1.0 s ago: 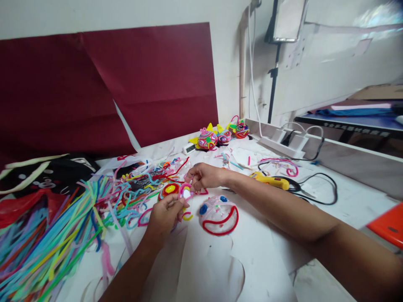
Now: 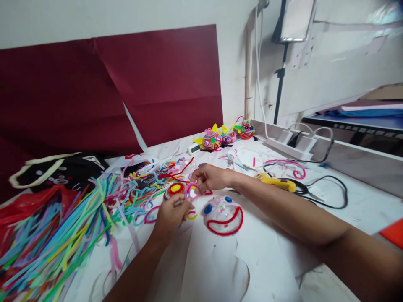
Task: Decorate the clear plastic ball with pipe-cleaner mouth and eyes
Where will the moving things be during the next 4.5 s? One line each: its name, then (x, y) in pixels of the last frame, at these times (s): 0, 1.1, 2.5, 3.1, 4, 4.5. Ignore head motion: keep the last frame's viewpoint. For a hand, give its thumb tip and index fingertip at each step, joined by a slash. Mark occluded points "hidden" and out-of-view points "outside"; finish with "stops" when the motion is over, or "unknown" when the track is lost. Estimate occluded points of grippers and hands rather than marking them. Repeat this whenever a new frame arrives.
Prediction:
small pink pipe-cleaner ring: (191, 191) (197, 183) (195, 175) stops
left hand: (192, 198)/(191, 205) (185, 201)/(177, 186) (179, 195)/(162, 177) (183, 190)/(174, 176) (203, 205)/(203, 202) (203, 209)/(204, 206)
right hand: (197, 194)/(197, 188) (203, 187)/(197, 179) (202, 180)/(196, 176) (215, 182)/(208, 180) (297, 197)/(289, 195) (296, 196)/(289, 198)

